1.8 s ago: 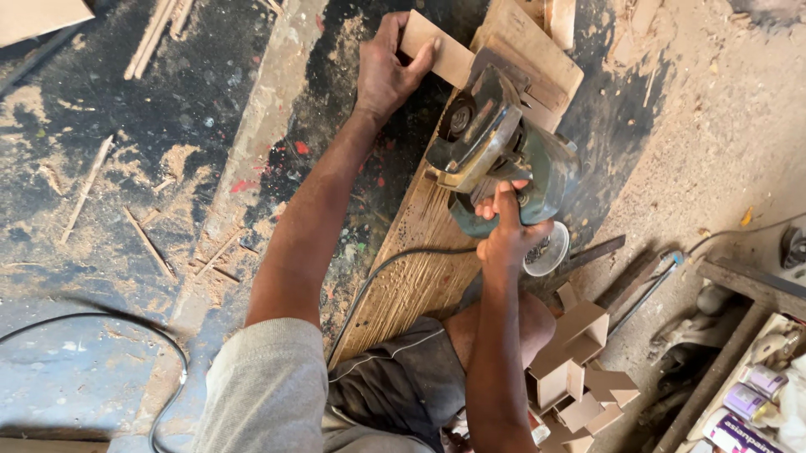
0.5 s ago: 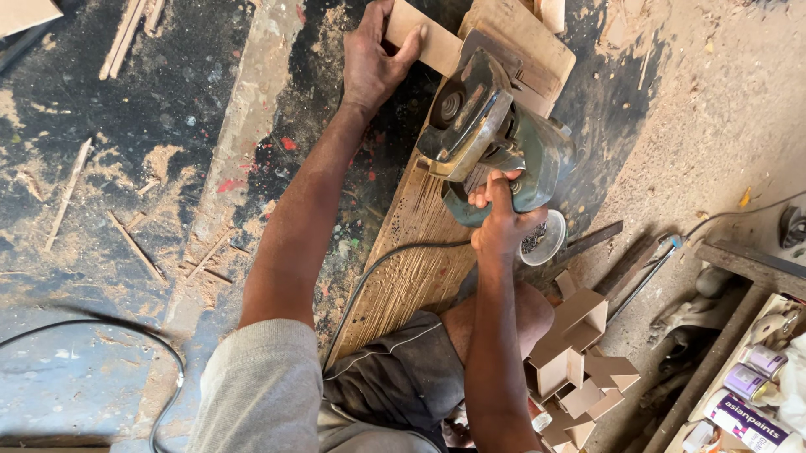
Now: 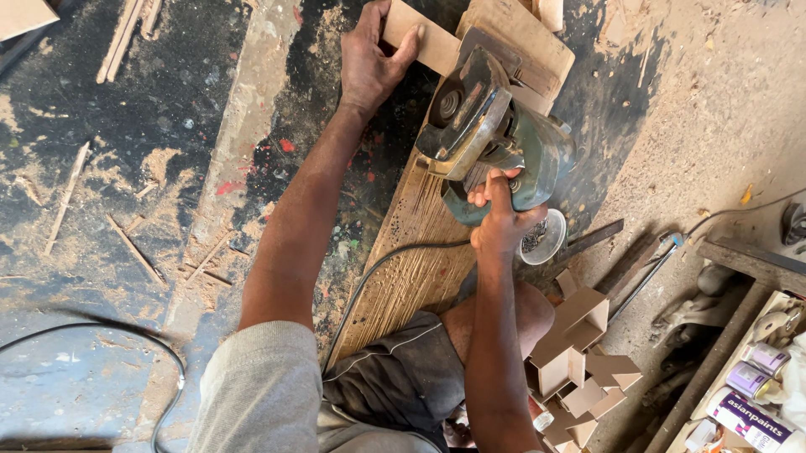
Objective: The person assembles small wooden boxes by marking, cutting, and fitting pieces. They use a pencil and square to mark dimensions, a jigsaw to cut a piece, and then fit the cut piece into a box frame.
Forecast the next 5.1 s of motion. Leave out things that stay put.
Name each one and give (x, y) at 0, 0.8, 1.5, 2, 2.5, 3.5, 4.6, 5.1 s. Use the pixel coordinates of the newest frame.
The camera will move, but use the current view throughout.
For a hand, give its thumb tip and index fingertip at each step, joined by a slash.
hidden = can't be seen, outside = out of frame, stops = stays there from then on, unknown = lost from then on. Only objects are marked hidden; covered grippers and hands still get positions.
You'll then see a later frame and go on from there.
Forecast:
green handheld power saw: (494, 136) (496, 135) (497, 131) (498, 130) (499, 126) (501, 119) (504, 114) (505, 111)
right hand: (495, 174)/(506, 173) (497, 172)/(508, 170) (497, 171)/(509, 168) (498, 169)/(510, 167) (499, 166)/(510, 163) (500, 160)/(512, 157) (503, 152)/(515, 149) (504, 148)/(516, 146)

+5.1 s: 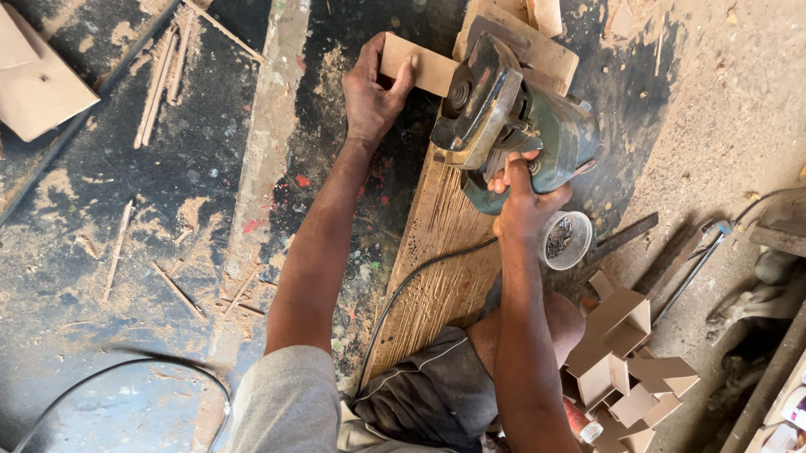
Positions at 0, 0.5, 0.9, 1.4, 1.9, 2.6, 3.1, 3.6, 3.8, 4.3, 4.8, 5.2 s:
green handheld power saw: (511, 122) (514, 116) (515, 114) (514, 109) (519, 132) (492, 188) (360, 102) (396, 42) (393, 22) (365, 34) stops
small rectangular MDF piece: (419, 64) (419, 63) (418, 64) (419, 64) (414, 63) (285, 178) (286, 177) (292, 175) (293, 176) (292, 178) (321, 197) (502, 333)
left hand: (426, 37)/(397, 3) (419, 34)/outside (416, 31)/outside (409, 21)/outside (399, 23)/(390, 10) (268, 191)/(254, 174) (270, 187)/(257, 174) (275, 188)/(262, 173) (276, 190)/(260, 173) (272, 187)/(260, 174) (293, 221)/(293, 205) (463, 322)/(466, 301)
right hand: (514, 158)/(526, 155) (517, 154)/(528, 149) (518, 149)/(531, 145) (520, 140)/(531, 136) (533, 165)/(577, 145) (532, 229)/(541, 225) (410, 104)/(414, 103) outside/(461, 8) outside outside (570, 295)/(546, 264) (563, 336)/(531, 330)

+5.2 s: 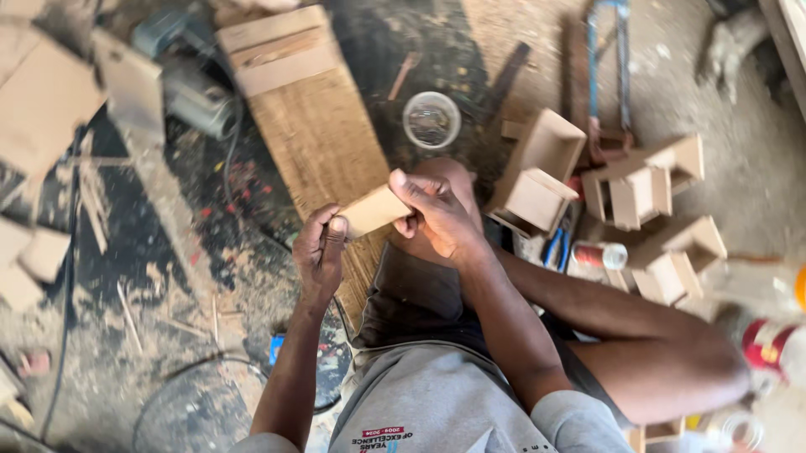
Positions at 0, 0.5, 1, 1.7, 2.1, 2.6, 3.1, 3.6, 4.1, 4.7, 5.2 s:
small rectangular MDF piece: (373, 210) (466, 232) (462, 275) (511, 217) (549, 205) (555, 202) (561, 200) (565, 199) (558, 197) (562, 195) (560, 202)
small MDF box frame: (536, 174) (536, 174) (536, 174) (545, 212) (533, 232) (545, 230) (549, 225) (553, 224) (546, 223) stops
left hand: (338, 222)/(339, 208) (429, 223)/(434, 212) (451, 275)/(453, 243) (492, 238)/(492, 198) (525, 222)/(533, 188) (536, 221)/(542, 188) (537, 217)/(545, 179) (534, 215)/(541, 174) (524, 216)/(541, 191) (527, 213)/(545, 188) (522, 218)/(541, 197)
right hand: (405, 178)/(391, 193) (506, 207)/(483, 216) (524, 243)/(537, 235) (577, 219)/(581, 220) (568, 224)/(573, 218) (564, 224)/(582, 202) (572, 221)/(583, 188) (578, 221)/(592, 185) (578, 220)/(589, 185) (593, 220)/(609, 187) (557, 258)/(562, 253)

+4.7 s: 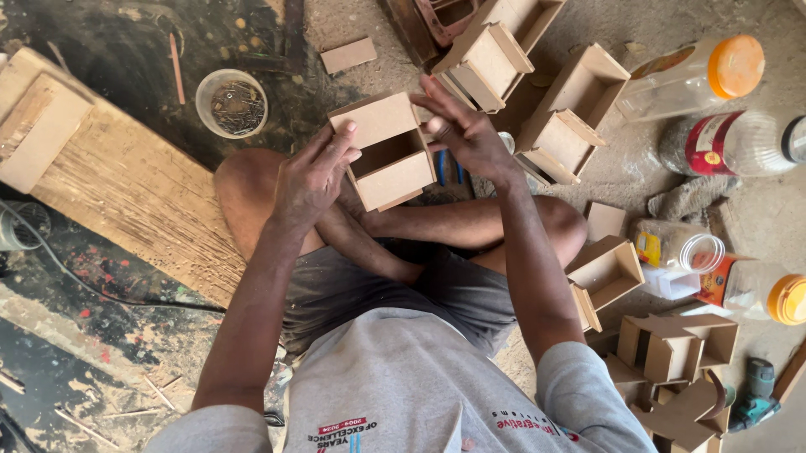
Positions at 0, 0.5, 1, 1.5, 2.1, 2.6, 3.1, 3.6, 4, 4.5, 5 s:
small rectangular MDF piece: (374, 121) (376, 130) (385, 141) (400, 154) (407, 156) (396, 141) (385, 120) (375, 116) stops
small MDF box frame: (384, 154) (383, 160) (388, 164) (386, 165) (378, 163) (387, 166) (393, 152) (390, 142) (396, 145) (392, 149) (377, 138)
pink pencil: (176, 68) (176, 68) (176, 68) (176, 68) (176, 68) (176, 68) (176, 68) (176, 68) (180, 65) (161, 52) (419, 151)
left hand: (358, 155)/(354, 122) (355, 164)/(353, 135) (372, 178)/(363, 147) (387, 191)/(380, 158) (403, 195)/(392, 157) (393, 182)/(373, 149) (374, 153)/(360, 111) (234, 115)/(207, 85) (196, 95)/(177, 89) (177, 78)/(182, 83) (399, 192)/(389, 188)
right hand: (432, 125)/(428, 79) (453, 163)/(458, 154) (440, 145)/(441, 136) (435, 171)/(427, 167) (432, 194)/(434, 180) (491, 173)/(482, 156) (432, 155)/(431, 140) (434, 144)/(430, 142) (442, 146)/(440, 162) (442, 152)/(446, 144) (424, 162)/(420, 136)

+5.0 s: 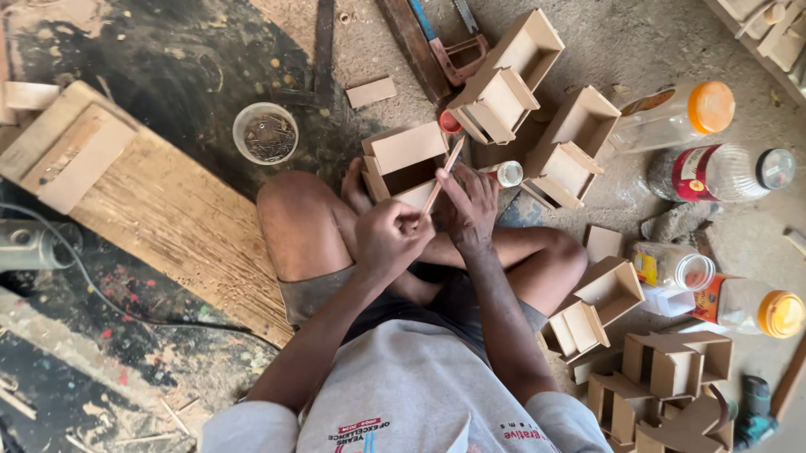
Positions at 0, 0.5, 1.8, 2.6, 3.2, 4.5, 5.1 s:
small MDF box frame: (405, 167) (406, 172) (411, 182) stops
pink pencil: (442, 179) (449, 174) (447, 192) (471, 172) (472, 170) (442, 170) (440, 168)
left hand: (427, 216)/(417, 212) (377, 175)/(348, 137) (388, 192)/(360, 154) (386, 197)/(386, 170) (386, 194)/(387, 168) (395, 194)/(397, 174) (397, 195)/(397, 176)
right hand: (445, 189)/(444, 166) (440, 181)/(443, 166) (435, 182)/(432, 169) (449, 169)/(449, 157) (449, 167)/(448, 156) (409, 171)/(411, 162) (406, 170)/(407, 163)

